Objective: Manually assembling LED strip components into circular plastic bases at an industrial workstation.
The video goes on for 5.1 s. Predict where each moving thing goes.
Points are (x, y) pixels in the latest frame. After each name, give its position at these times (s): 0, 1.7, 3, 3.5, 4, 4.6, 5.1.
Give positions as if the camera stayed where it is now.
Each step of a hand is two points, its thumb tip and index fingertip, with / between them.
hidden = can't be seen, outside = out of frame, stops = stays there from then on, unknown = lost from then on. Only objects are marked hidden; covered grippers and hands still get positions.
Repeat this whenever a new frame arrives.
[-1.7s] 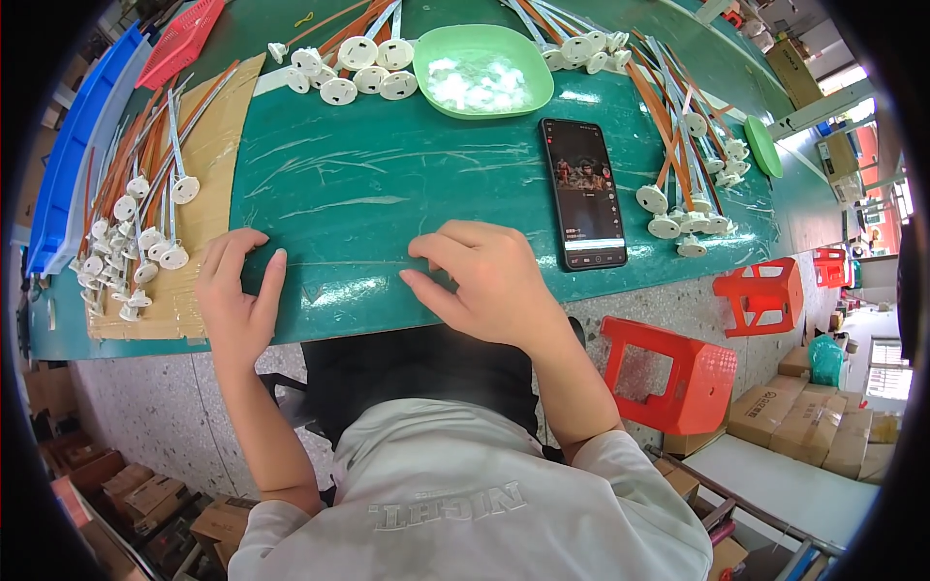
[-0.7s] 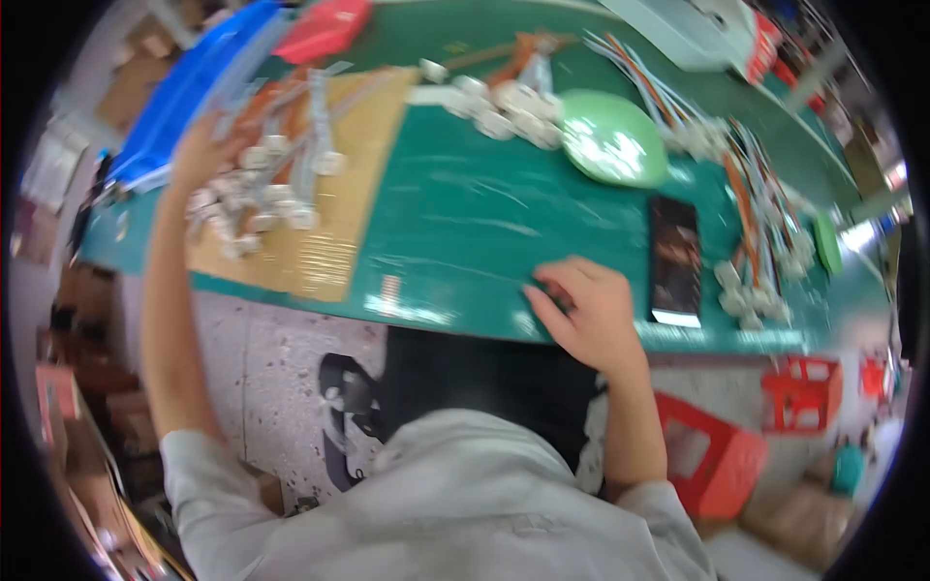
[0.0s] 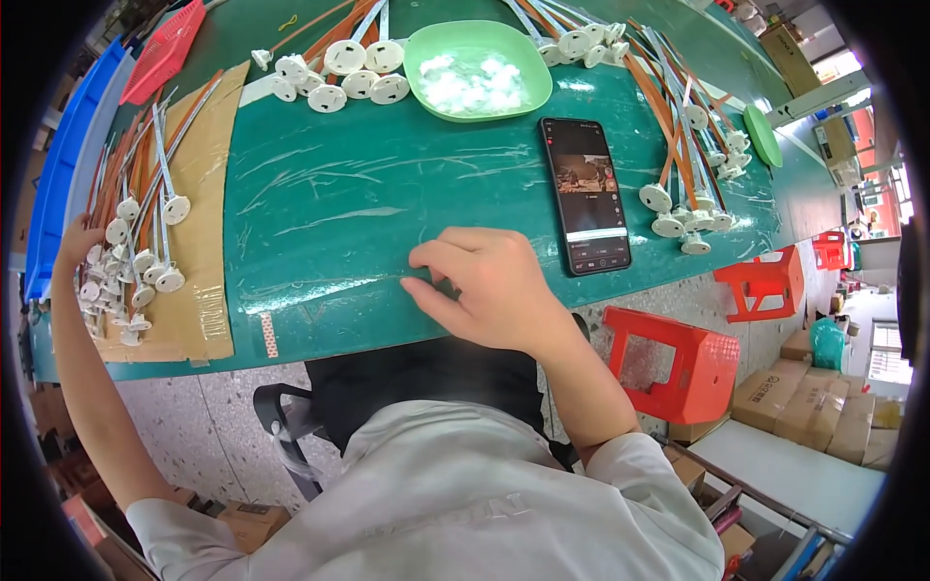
bundle of LED strips with white round bases: hidden (99, 126) (290, 177) (282, 184) (291, 175) (290, 179) (261, 140)
left hand: (99, 230)/(87, 210) (66, 170)/(72, 148) (315, 153)/(343, 133) (320, 175)/(330, 159) (334, 182)/(349, 172) (323, 179)/(341, 173) (331, 185)/(319, 132)
right hand: (419, 281)/(425, 265) (420, 279)/(430, 267) (423, 279)/(431, 264) (423, 277)/(431, 263) (421, 277)/(429, 263) (418, 275)/(427, 261) (216, 198)/(238, 61)

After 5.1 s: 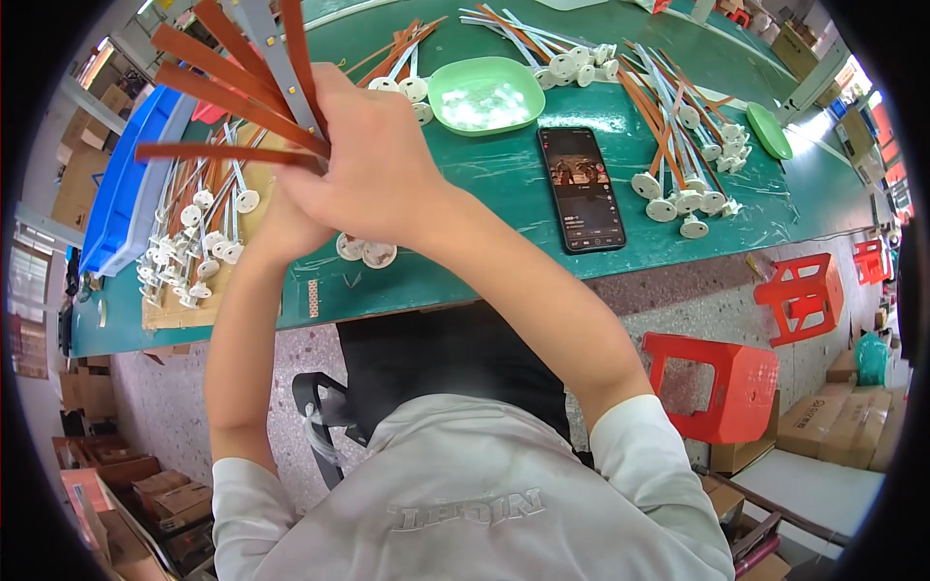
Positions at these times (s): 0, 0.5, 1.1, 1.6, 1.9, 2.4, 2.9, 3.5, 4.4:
bundle of LED strips with white round bases: (317, 142) (348, 136) (389, 117) (399, 121) (401, 123) (406, 125) (374, 138) (353, 145) (306, 155)
left hand: (365, 179)/(357, 143) (213, 200)/(199, 176) (201, 198)/(196, 174) (176, 213)/(182, 198) (169, 208)/(171, 206) (179, 193)/(177, 194) (177, 167)/(171, 167) (226, 152)/(236, 155) (329, 126)/(316, 102)
right hand: (285, 171)/(303, 88) (312, 150)/(317, 144) (353, 134)/(351, 138) (363, 139)/(363, 143) (369, 136)/(367, 139) (371, 137)/(372, 141) (336, 136)/(342, 138) (299, 181)/(314, 136) (309, 202)/(317, 157)

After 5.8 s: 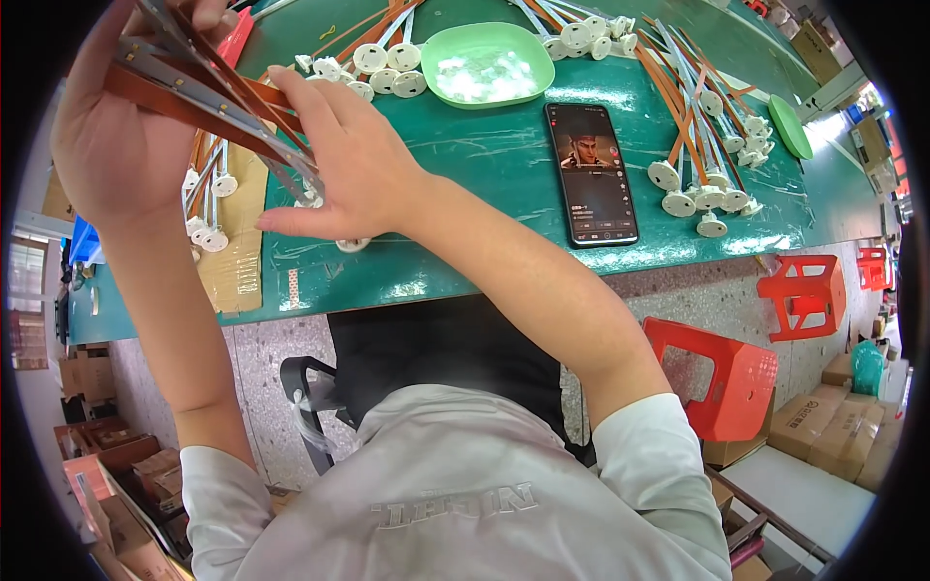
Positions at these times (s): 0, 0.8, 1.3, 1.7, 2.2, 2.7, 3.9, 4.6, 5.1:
bundle of LED strips with white round bases: (254, 134) (266, 151) (277, 144) (306, 124) (321, 134) (333, 129) (304, 88) (347, 84) (382, 89)
left hand: (126, 35)/outside (146, 8)/outside outside (385, 98)/(370, 82) (314, 185)/(289, 81) (360, 192)/(347, 129) (292, 158)/(289, 135) (310, 138)/(308, 106) (320, 137)/(319, 106)
right hand: (269, 227)/(284, 72) (295, 201)/(278, 143) (268, 214)/(278, 74) (270, 222)/(288, 155) (281, 149)/(289, 137) (290, 133)/(311, 111) (314, 110)/(337, 92) (294, 246)/(329, 212) (356, 316)/(398, 319)

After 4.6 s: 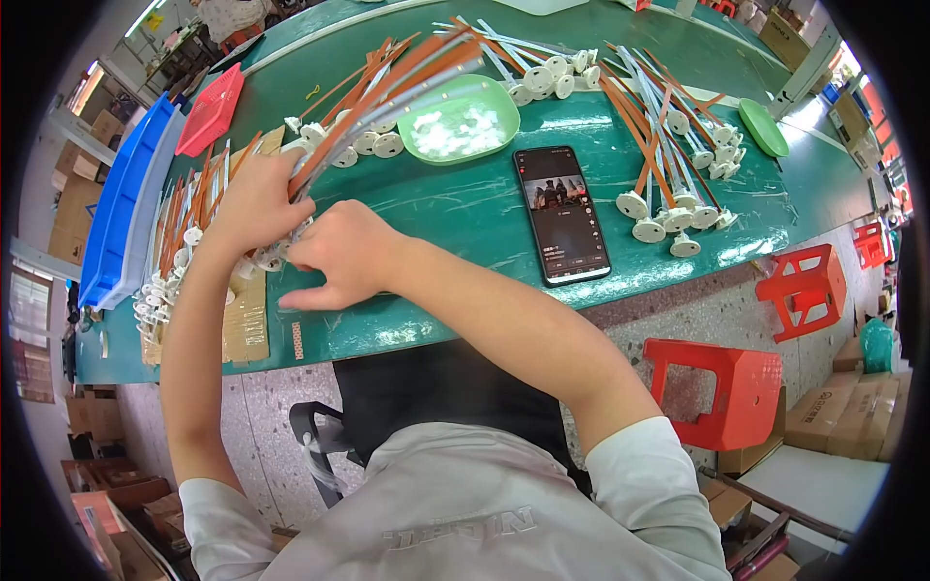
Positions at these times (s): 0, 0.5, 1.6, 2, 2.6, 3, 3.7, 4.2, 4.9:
bundle of LED strips with white round bases: (331, 148) (364, 152) (325, 70) (353, 70) stops
left hand: (303, 201)/(299, 170) (312, 200)/(308, 171) (288, 94)/(288, 77) (307, 93)/(322, 67) (322, 104)/(349, 63) (323, 106)/(340, 56) (304, 129)/(335, 89) (202, 180)/(193, 157) (183, 237)/(180, 239)
right hand: (295, 301)/(324, 270) (352, 362)/(387, 363) (421, 335)/(445, 326) (419, 335)/(441, 323) (420, 337)/(440, 323) (416, 335)/(440, 321) (420, 318)/(433, 304) (432, 314)/(446, 308) (436, 302)/(449, 298)

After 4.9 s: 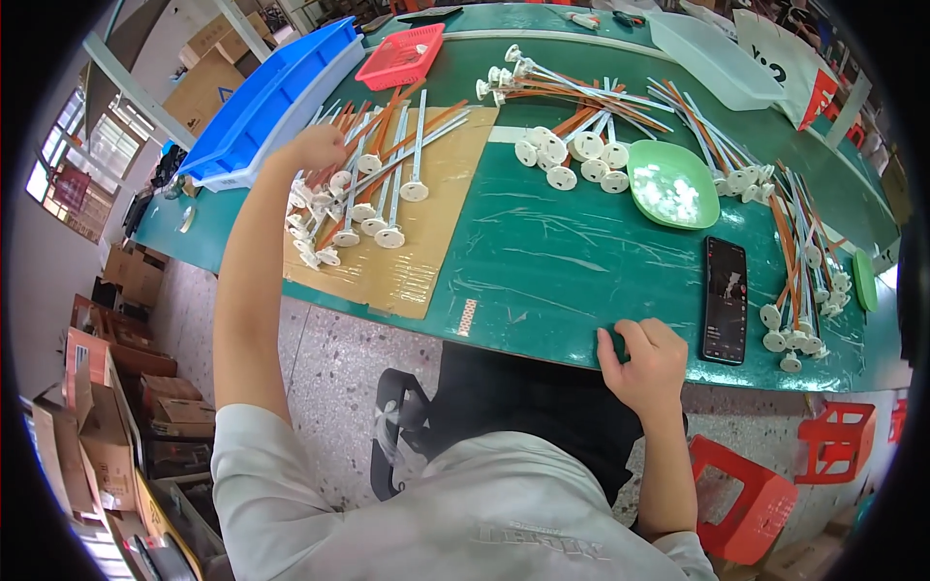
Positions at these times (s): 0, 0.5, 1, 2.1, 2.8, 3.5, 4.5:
bundle of LED strips with white round bases: (356, 157) (372, 137) (369, 105) (391, 133) (346, 103) (299, 106) (341, 58)
left hand: (340, 159)/(333, 160) (379, 147)/(360, 146) (391, 111)/(388, 114) (402, 148)/(392, 135) (356, 120)/(347, 100) (313, 119)/(296, 102) (363, 53)/(360, 50)

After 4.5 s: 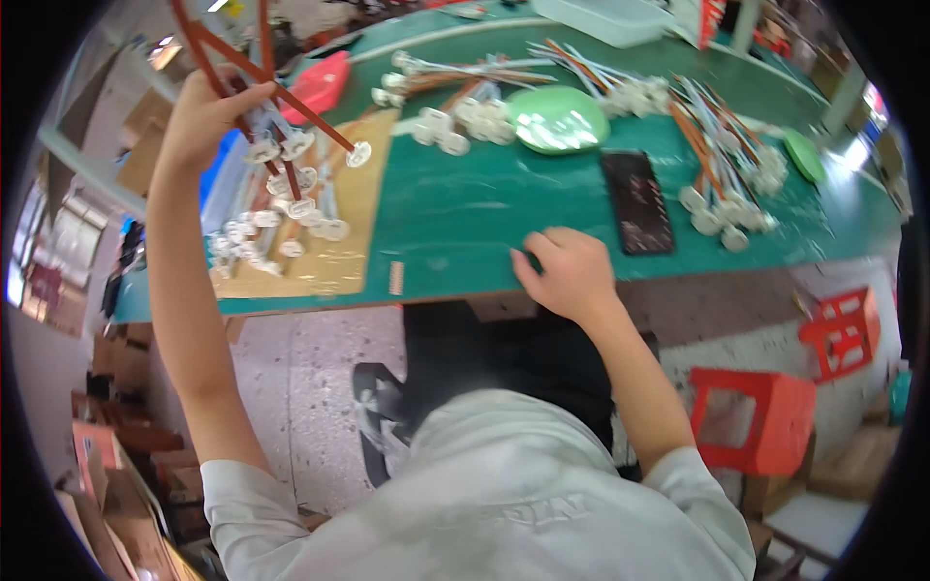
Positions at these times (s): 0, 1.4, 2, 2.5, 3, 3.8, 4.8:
bundle of LED strips with white round bases: (254, 94) (366, 108) (444, 126) (463, 102) (469, 96) stops
left hand: (269, 87)/(268, 86) (361, 50)/(353, 32) (339, 78)/(331, 49) (321, 188)/(305, 170) (328, 186)/(317, 180) (309, 162)/(303, 168) (309, 204)/(301, 207)
right hand: (522, 253)/(539, 256) (365, 156)/(378, 116) (412, 95)/(410, 105) (432, 76)/(433, 103) (442, 73)/(439, 102) (438, 76)/(439, 104) (426, 92)/(436, 112)

